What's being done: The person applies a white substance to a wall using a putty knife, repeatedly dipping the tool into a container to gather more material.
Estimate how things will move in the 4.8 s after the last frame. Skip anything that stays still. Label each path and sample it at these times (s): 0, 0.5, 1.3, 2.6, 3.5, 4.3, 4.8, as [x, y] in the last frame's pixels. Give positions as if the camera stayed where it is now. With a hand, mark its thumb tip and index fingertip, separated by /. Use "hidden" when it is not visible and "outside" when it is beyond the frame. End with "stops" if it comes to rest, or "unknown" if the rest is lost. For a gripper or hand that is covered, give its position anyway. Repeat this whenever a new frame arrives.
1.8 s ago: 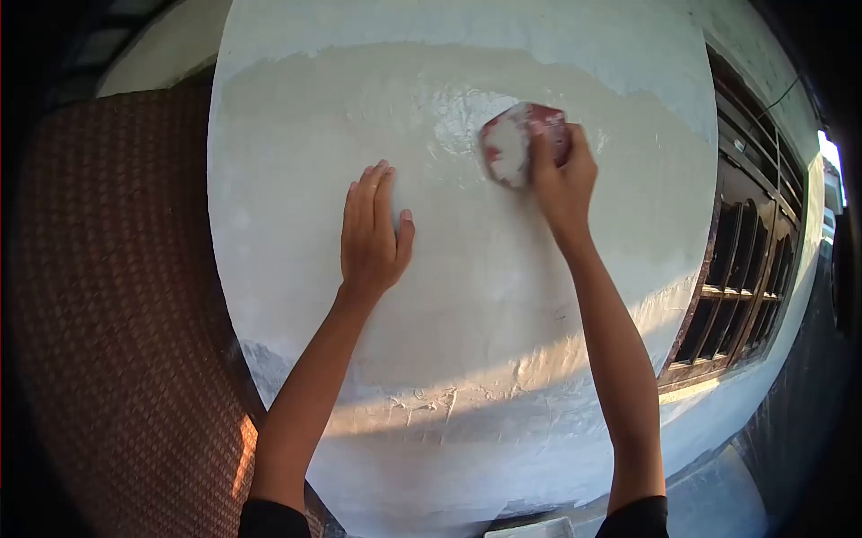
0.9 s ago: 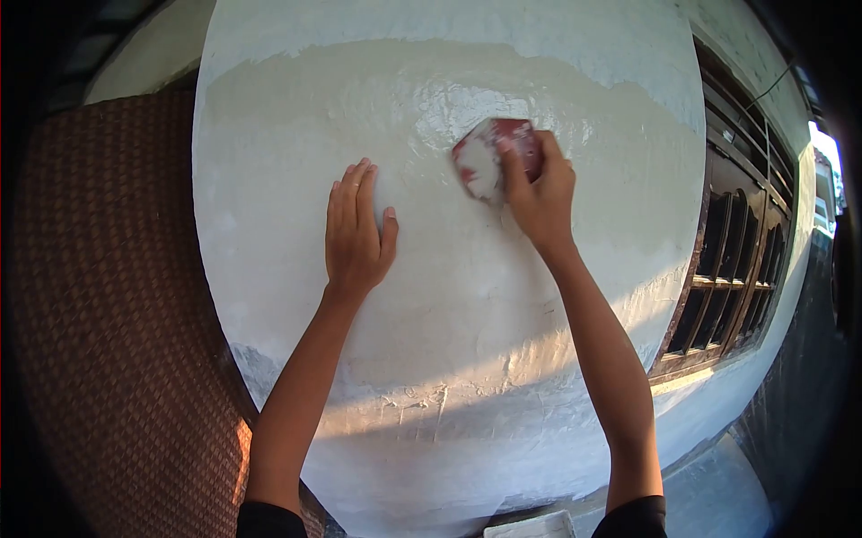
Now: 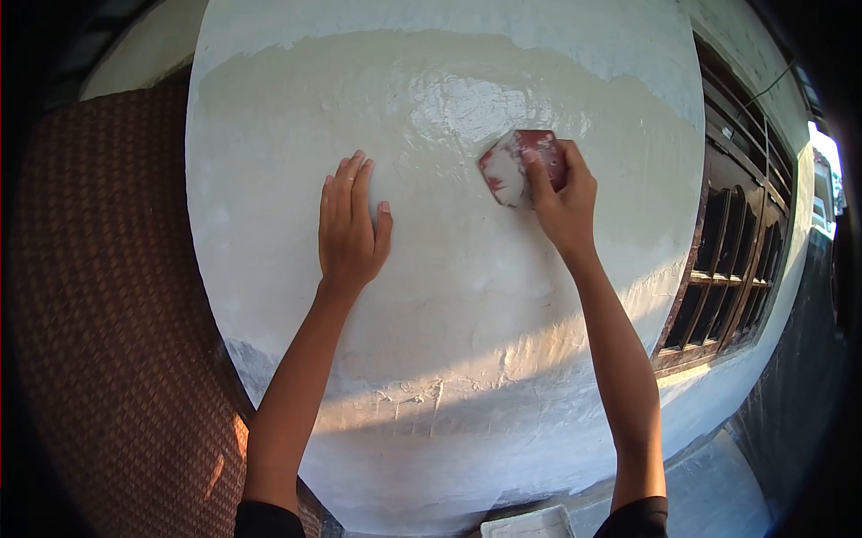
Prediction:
red plastic putty knife: [521, 165] [583, 152] [525, 156] [505, 177] [602, 155] [601, 169] [588, 172]
right hand: [548, 146]/[560, 139] [577, 142]/[587, 142] [549, 142]/[565, 132] [528, 162]/[538, 148] [606, 145]/[607, 146] [614, 166]/[613, 165] [598, 166]/[604, 162]

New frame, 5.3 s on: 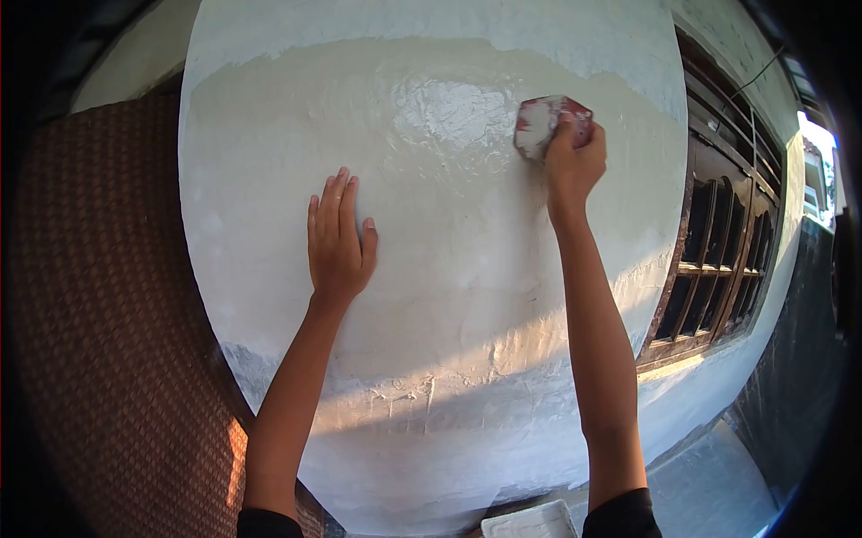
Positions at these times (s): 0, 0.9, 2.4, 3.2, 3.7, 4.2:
red plastic putty knife: [552, 128] [489, 157] [515, 156] [564, 160] [598, 168] [472, 164]
right hand: [555, 116]/[558, 118] [520, 138]/[529, 131] [537, 144]/[547, 136] [571, 154]/[576, 154] [605, 160]/[604, 162] [495, 152]/[505, 139]

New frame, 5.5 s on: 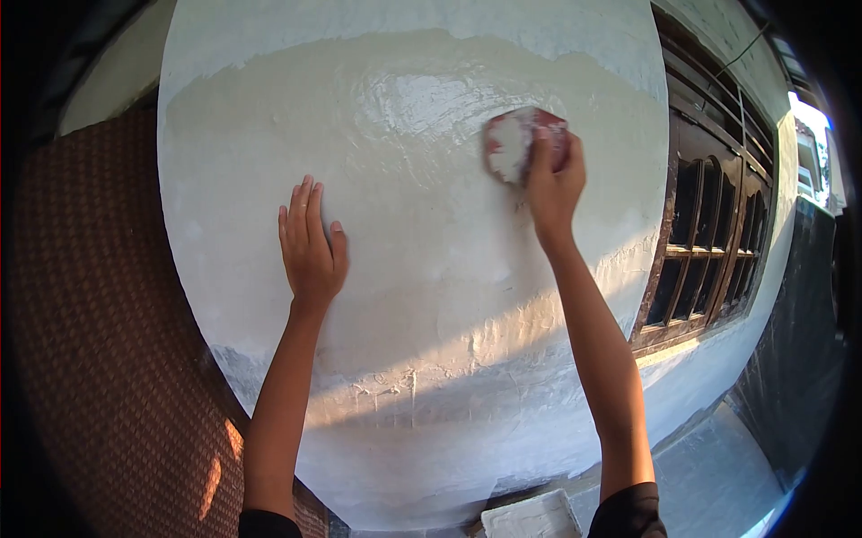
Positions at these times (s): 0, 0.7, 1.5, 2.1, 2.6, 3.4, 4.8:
red plastic putty knife: [525, 144] [525, 124] [557, 128] [495, 163] [486, 166] [601, 183] [542, 532]
right hand: [542, 137]/[551, 133] [539, 114]/[543, 114] [562, 113]/[566, 115] [517, 150]/[525, 145] [520, 154]/[527, 143] [619, 175]/[616, 179] [544, 527]/[545, 527]

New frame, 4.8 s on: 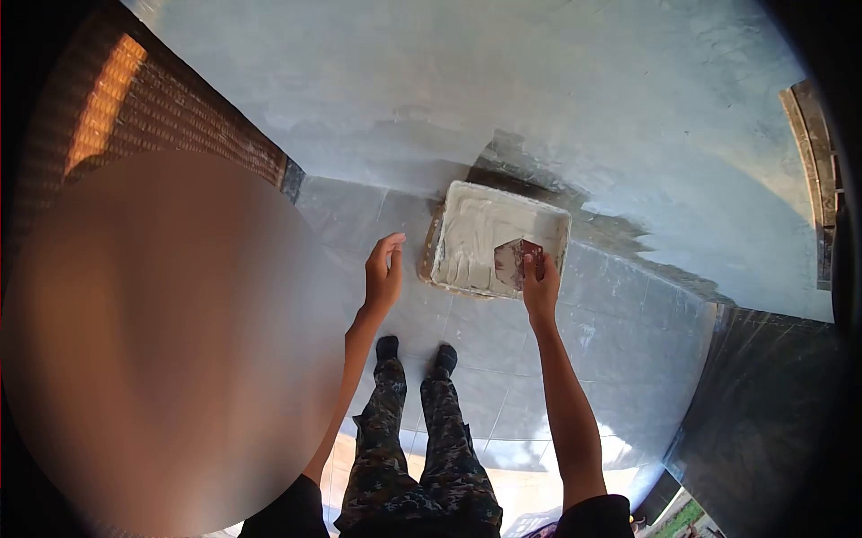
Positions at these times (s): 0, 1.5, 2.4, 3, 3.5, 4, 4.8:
red plastic putty knife: [519, 262] [465, 268] [479, 270] [516, 256] [665, 155] hidden hidden
left hand: [398, 245]/[402, 235] [431, 262]/[434, 248] [428, 263]/[433, 247] [430, 254]/[431, 238] [375, 53]/[392, 9] unknown
right hand: [526, 255]/[527, 255] [470, 267]/[469, 261] [477, 264]/[476, 259] [519, 244]/[507, 244] [688, 180]/[667, 146] unknown

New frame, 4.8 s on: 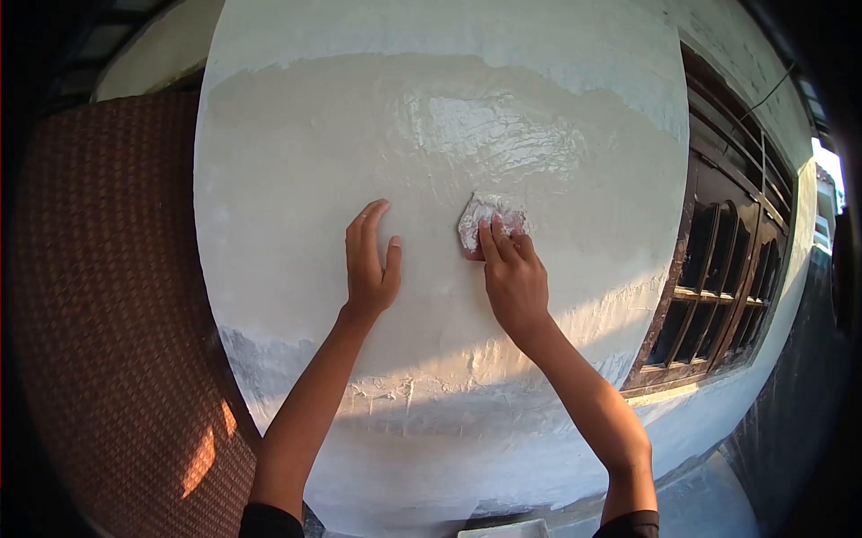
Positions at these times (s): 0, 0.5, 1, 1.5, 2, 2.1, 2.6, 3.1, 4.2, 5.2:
red plastic putty knife: [492, 226] [491, 289] [521, 212] [552, 188] [503, 201] [552, 187] [478, 223] [538, 200] [516, 226] [578, 193]
right hand: [493, 256]/[488, 223] [496, 319]/[487, 287] [519, 207]/[539, 205] [543, 181]/[560, 181] [511, 195]/[530, 185] [539, 180]/[555, 177] [496, 207]/[517, 196] [531, 193]/[547, 192] [531, 218]/[548, 212] [573, 183]/[581, 186]

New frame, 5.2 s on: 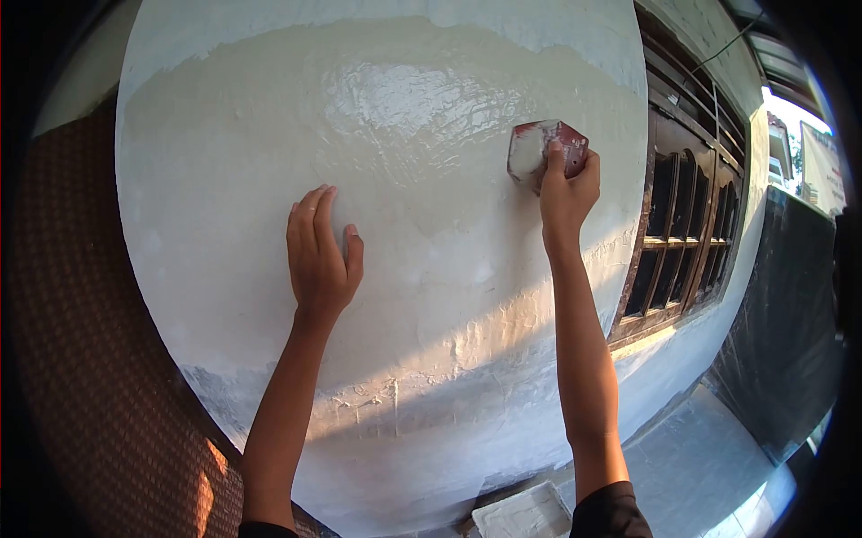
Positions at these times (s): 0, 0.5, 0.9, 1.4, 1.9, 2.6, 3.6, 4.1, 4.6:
red plastic putty knife: [547, 155] [472, 158] [449, 162] [512, 141] [598, 146] [451, 201] [566, 186] [496, 177] [552, 120]
right hand: [541, 144]/[548, 147] [498, 140]/[512, 135] [472, 145]/[488, 135] [530, 132]/[542, 132] [597, 134]/[597, 142] [470, 191]/[485, 171] [563, 176]/[567, 180] [510, 169]/[518, 165] [562, 114]/[568, 115]

